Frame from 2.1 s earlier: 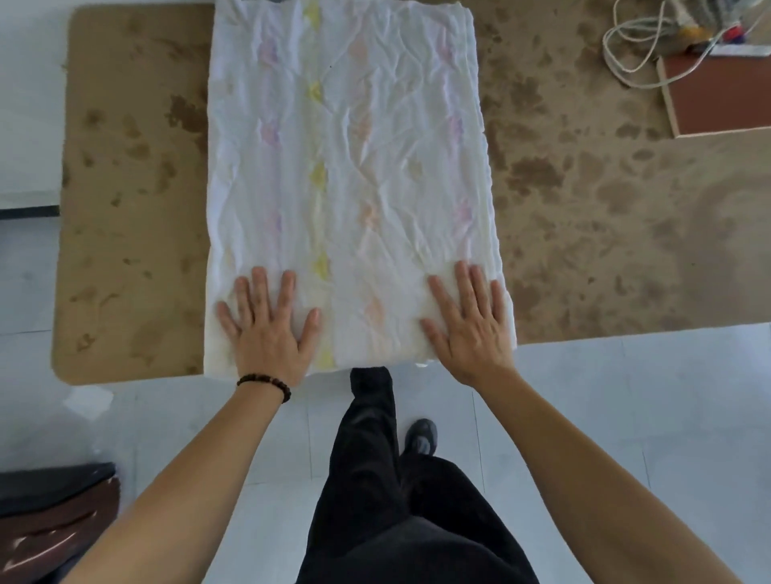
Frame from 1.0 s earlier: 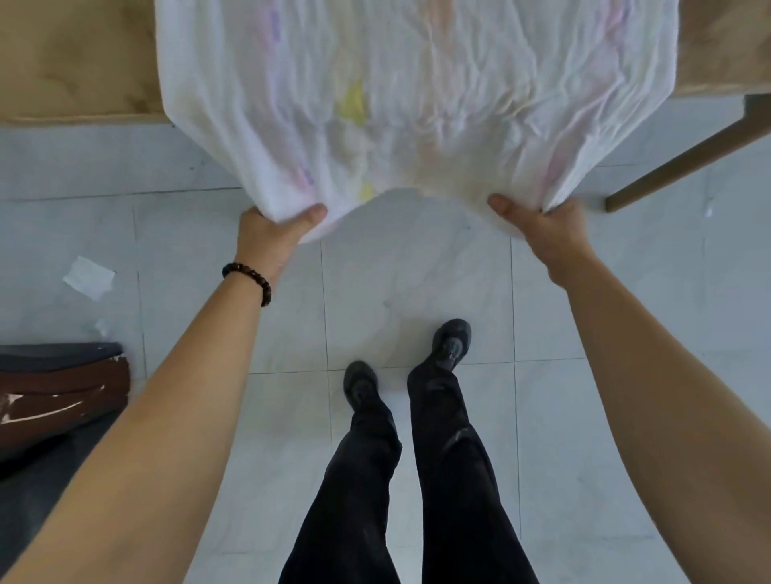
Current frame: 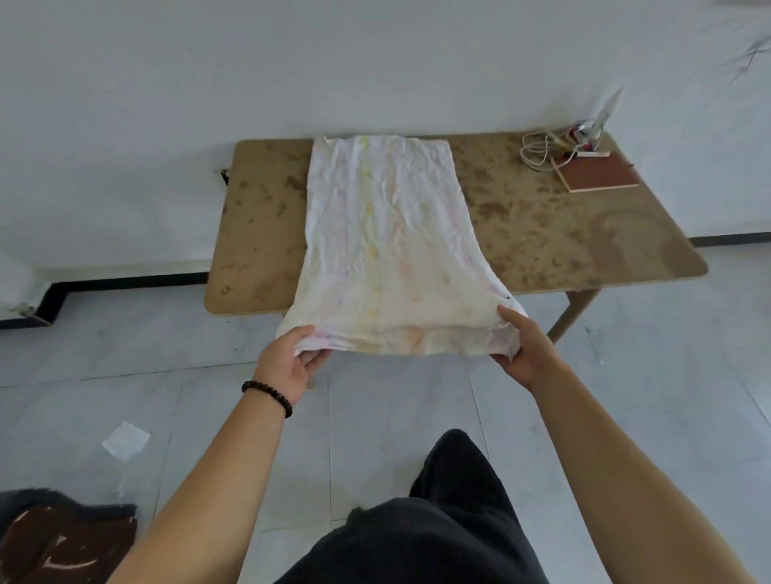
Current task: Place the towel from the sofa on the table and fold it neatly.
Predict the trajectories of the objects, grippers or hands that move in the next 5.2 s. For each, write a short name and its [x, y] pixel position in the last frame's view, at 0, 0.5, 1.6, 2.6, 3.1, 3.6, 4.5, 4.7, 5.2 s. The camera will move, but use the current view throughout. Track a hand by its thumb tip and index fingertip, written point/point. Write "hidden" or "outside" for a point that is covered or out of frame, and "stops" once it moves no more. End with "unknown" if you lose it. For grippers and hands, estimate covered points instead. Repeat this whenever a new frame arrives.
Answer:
white towel with pastel stripes: [388, 247] [387, 235] [387, 225] [388, 211] [388, 211] [388, 209] [389, 218] [389, 216] [388, 206]
left hand: [316, 330]/[321, 326] [323, 238]/[326, 235] [338, 210]/[335, 213] [352, 221]/[329, 209] [356, 289]/[350, 264] [331, 282]/[339, 264] [331, 234]/[327, 236] [328, 233]/[326, 233] [322, 209]/[327, 206]
right hand: [494, 307]/[491, 304] [471, 233]/[471, 238] [450, 199]/[447, 198] [433, 213]/[447, 200] [423, 287]/[442, 256] [450, 287]/[445, 270] [439, 230]/[448, 233] [435, 232]/[440, 220] [444, 203]/[450, 205]

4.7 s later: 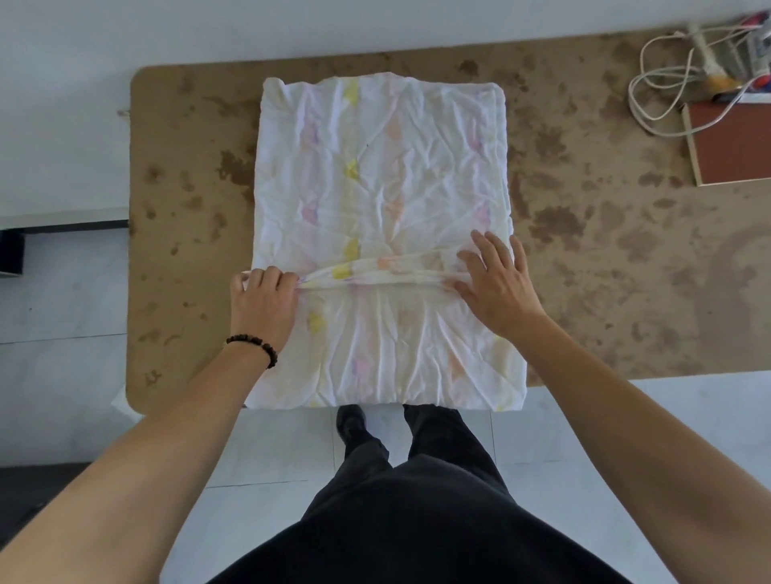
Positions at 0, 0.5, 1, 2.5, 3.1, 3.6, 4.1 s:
white towel with pastel stripes: [385, 243] [383, 230] [383, 228] [352, 274] [385, 193] [383, 198] [382, 204]
left hand: [287, 288]/[286, 285] [274, 245]/[284, 232] [330, 316]/[304, 283] [231, 316]/[249, 300] [299, 93]/[294, 73] [319, 166]/[294, 136] [413, 242]/[396, 200]
right hand: [457, 284]/[467, 256] [477, 233]/[487, 229] [417, 324]/[432, 282] [512, 348]/[512, 369] [481, 119]/[504, 103] [445, 173]/[472, 140] [484, 208]/[516, 211]

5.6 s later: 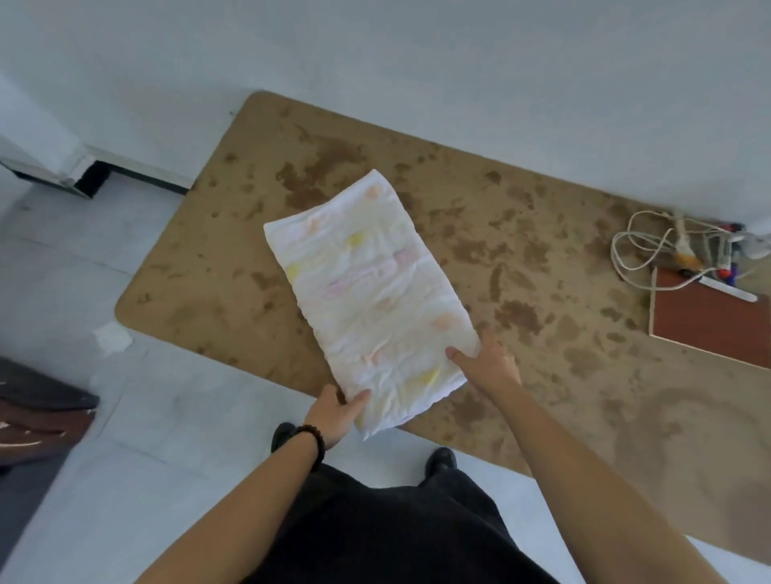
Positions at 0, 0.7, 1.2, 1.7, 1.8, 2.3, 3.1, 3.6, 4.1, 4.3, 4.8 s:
white towel with pastel stripes: [371, 301] [365, 259] [336, 241] [341, 238] [341, 238] [354, 242] [250, 292] outside outside outside outside
left hand: [369, 389]/[350, 394] [325, 315]/[333, 315] [275, 219]/[251, 227] [306, 225]/[293, 205] [308, 226]/[294, 207] [351, 213]/[332, 212] [173, 280]/[110, 237] outside outside outside outside
right hand: [449, 347]/[480, 339] [427, 250]/[425, 257] [373, 198]/[379, 187] [364, 206]/[375, 184] [363, 206]/[376, 183] [362, 249]/[375, 268] [296, 267]/[312, 222] outside outside outside outside

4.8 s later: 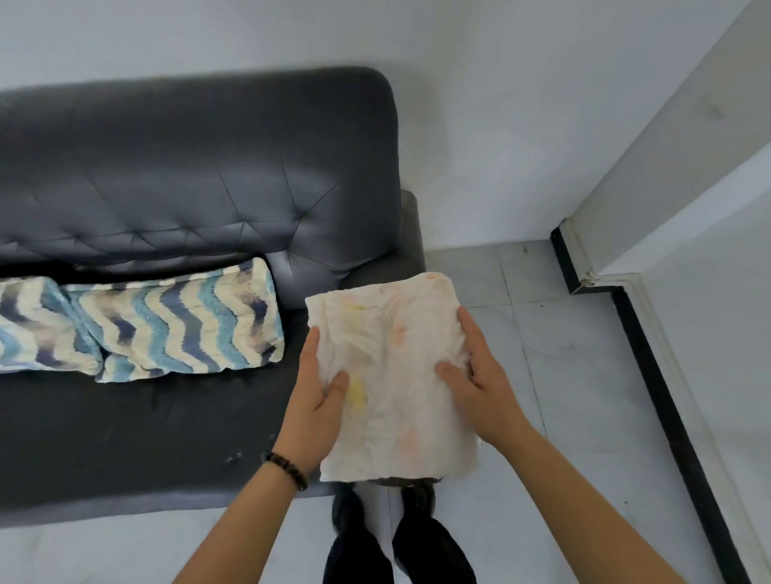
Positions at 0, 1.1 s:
white towel with pastel stripes: [392, 379] [391, 287]
left hand: [342, 372]/[314, 329] [382, 323]/[367, 306]
right hand: [439, 361]/[459, 306] [405, 318]/[418, 293]

